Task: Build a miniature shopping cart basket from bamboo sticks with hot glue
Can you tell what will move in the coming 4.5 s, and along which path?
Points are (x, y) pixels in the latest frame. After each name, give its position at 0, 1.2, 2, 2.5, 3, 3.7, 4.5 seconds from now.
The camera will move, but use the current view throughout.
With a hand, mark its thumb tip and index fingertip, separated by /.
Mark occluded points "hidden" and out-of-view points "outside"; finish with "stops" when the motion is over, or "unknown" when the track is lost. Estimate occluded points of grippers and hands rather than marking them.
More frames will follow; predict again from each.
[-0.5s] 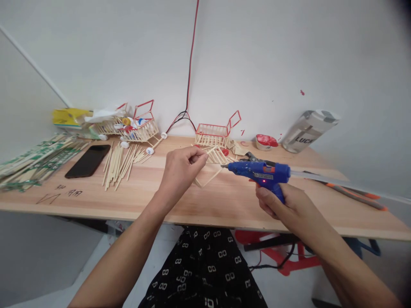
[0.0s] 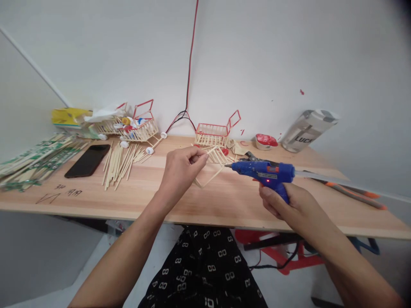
blue hot glue gun: (268, 173) hidden (374, 176) (355, 182) (359, 181) stops
unpainted bamboo basket frame: (210, 167) (212, 167) (211, 164) (209, 165) (205, 163) (204, 159) (207, 161)
left hand: (205, 156)/(207, 163) (207, 158)/(209, 164) (206, 156)/(206, 161) (204, 155)/(205, 162) (201, 151)/(200, 159) (205, 143)/(200, 153) (210, 145)/(208, 151)

